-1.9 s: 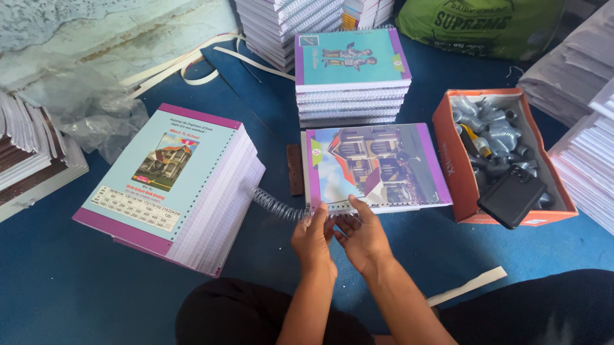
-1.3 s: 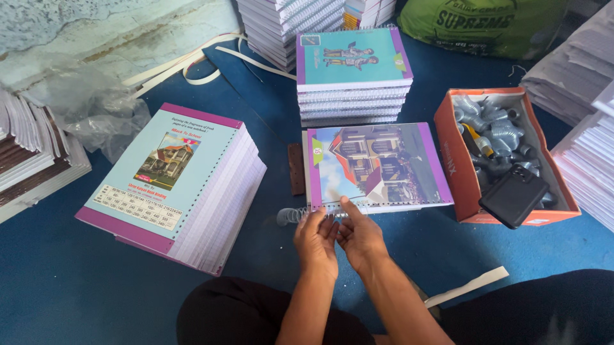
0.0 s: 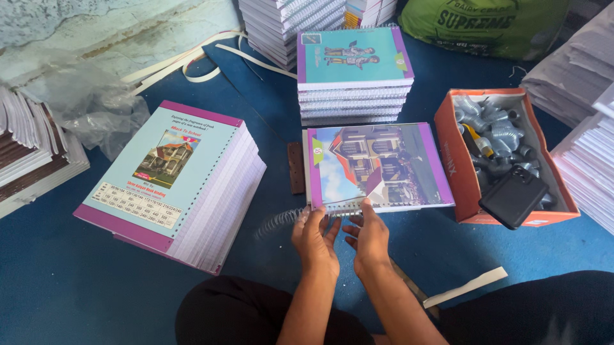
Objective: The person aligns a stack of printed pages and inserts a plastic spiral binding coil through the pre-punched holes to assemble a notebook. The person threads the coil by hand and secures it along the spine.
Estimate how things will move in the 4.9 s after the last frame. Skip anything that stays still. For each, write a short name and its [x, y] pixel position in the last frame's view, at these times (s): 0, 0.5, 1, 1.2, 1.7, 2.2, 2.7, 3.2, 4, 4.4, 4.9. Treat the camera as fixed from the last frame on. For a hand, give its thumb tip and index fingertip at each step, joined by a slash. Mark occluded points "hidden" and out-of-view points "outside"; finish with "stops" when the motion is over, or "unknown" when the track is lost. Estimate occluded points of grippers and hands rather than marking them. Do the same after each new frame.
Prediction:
right hand: [368, 202]/[353, 210] [365, 197]/[352, 204] [350, 202]/[349, 207] [351, 195]/[349, 213] [348, 209]/[350, 207] [354, 203]/[350, 203] [351, 201]/[354, 211] [371, 207]/[359, 210] [374, 193]/[357, 202] [352, 207]/[352, 209] [352, 210]/[353, 205]

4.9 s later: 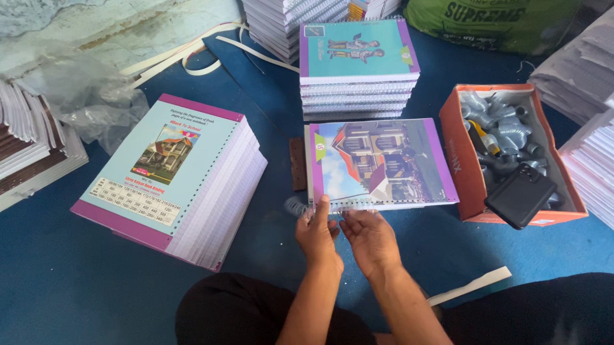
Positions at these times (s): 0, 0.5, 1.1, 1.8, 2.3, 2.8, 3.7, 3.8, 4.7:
left hand: [325, 198]/[321, 203] [326, 206]/[305, 210] [324, 205]/[315, 205] [321, 208]/[312, 203] [323, 210]/[307, 207] [313, 198]/[321, 200] [322, 207]/[316, 202] [326, 206]/[317, 205] [315, 200]/[318, 204]
right hand: [355, 208]/[356, 203] [358, 195]/[353, 211] [366, 198]/[360, 210] [380, 206]/[363, 205] [376, 200]/[363, 208] [359, 205]/[361, 203] [359, 196]/[355, 210] [359, 196]/[354, 210] [386, 205]/[369, 203]

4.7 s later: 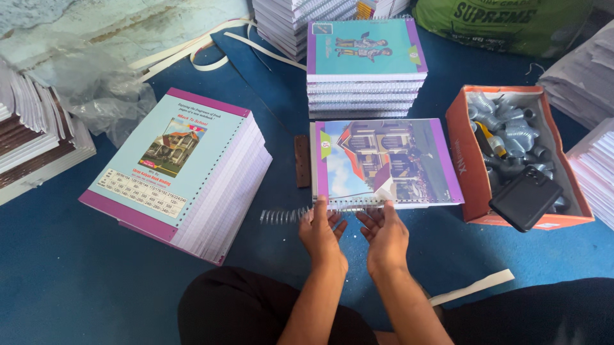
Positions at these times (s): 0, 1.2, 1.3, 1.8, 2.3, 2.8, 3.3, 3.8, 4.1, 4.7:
right hand: [391, 205]/[374, 203] [390, 203]/[370, 203] [387, 203]/[370, 204] [387, 202]/[373, 202] [389, 199]/[376, 209] [383, 193]/[366, 208] [365, 201]/[363, 206] [362, 206]/[361, 202] [361, 196]/[357, 207] [388, 197]/[373, 209]

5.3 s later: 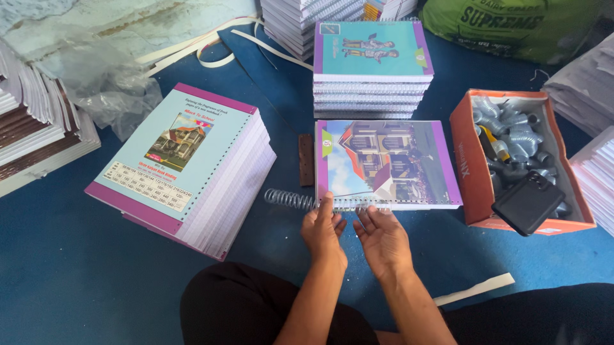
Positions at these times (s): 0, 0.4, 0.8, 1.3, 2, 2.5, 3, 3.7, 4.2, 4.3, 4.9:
left hand: [328, 195]/[329, 203] [328, 205]/[327, 201] [323, 198]/[328, 201] [324, 195]/[328, 206] [330, 196]/[328, 204] [324, 204]/[315, 200] [326, 202]/[314, 202] [327, 202]/[321, 200] [324, 203]/[318, 201] [325, 204]/[313, 200] [325, 199]/[312, 201]
right hand: [374, 208]/[374, 202] [379, 193]/[368, 208] [370, 202]/[370, 202] [370, 206]/[366, 198] [398, 200]/[383, 205] [399, 199]/[381, 207] [398, 192]/[380, 210] [382, 195]/[369, 201] [371, 194]/[364, 205] [372, 194]/[366, 205] [380, 196]/[372, 209]

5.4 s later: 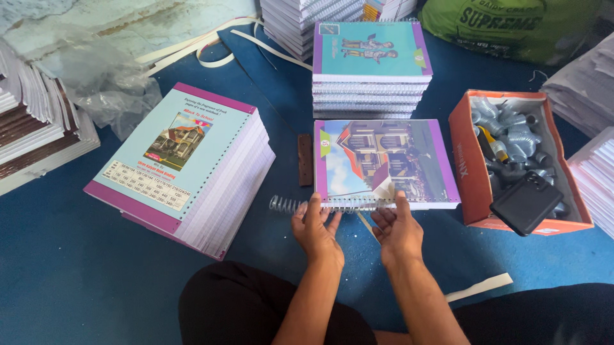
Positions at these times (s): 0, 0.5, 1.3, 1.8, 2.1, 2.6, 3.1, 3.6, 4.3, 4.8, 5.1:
clear plastic spiral coil: [332, 208] [332, 208] [333, 207] [332, 208] [331, 207] [335, 209] [342, 210] [351, 206] [349, 207] [335, 209] [329, 208]
left hand: [317, 197]/[307, 201] [321, 202]/[304, 202] [322, 201]/[307, 201] [343, 199]/[344, 198] [343, 198]/[344, 197] [382, 216]/[371, 251] [397, 121]/[393, 119] [395, 122]/[383, 121] [397, 129]/[391, 122] [429, 129]/[422, 100] [393, 193]/[395, 191]
right hand: [402, 198]/[386, 207] [405, 199]/[389, 200] [405, 195]/[389, 205] [403, 197]/[389, 206] [396, 194]/[388, 209] [424, 192]/[389, 210] [437, 183]/[396, 216] [449, 177]/[393, 204] [416, 182]/[386, 206] [405, 208]/[388, 208] [406, 208]/[387, 206]

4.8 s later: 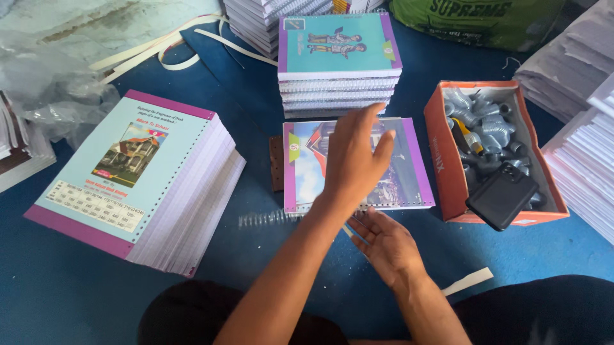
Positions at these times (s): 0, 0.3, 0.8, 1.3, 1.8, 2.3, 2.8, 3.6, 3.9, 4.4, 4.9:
left hand: [391, 132]/[382, 101] [355, 201]/[359, 198] [293, 217]/[300, 214] [291, 205]/[295, 212] [300, 215]/[296, 209] [313, 212]/[301, 205] [297, 207]/[301, 206] [298, 210]/[295, 209] [294, 201]/[298, 211] [295, 209]/[290, 205] [293, 202]/[299, 207]
right hand: [375, 212]/[359, 212] [377, 212]/[359, 210] [372, 209]/[357, 211] [371, 206]/[361, 210] [372, 199]/[360, 210] [354, 203]/[353, 206] [346, 205]/[347, 210] [350, 203]/[346, 213] [382, 207]/[366, 207] [379, 203]/[365, 215] [364, 210]/[361, 208]

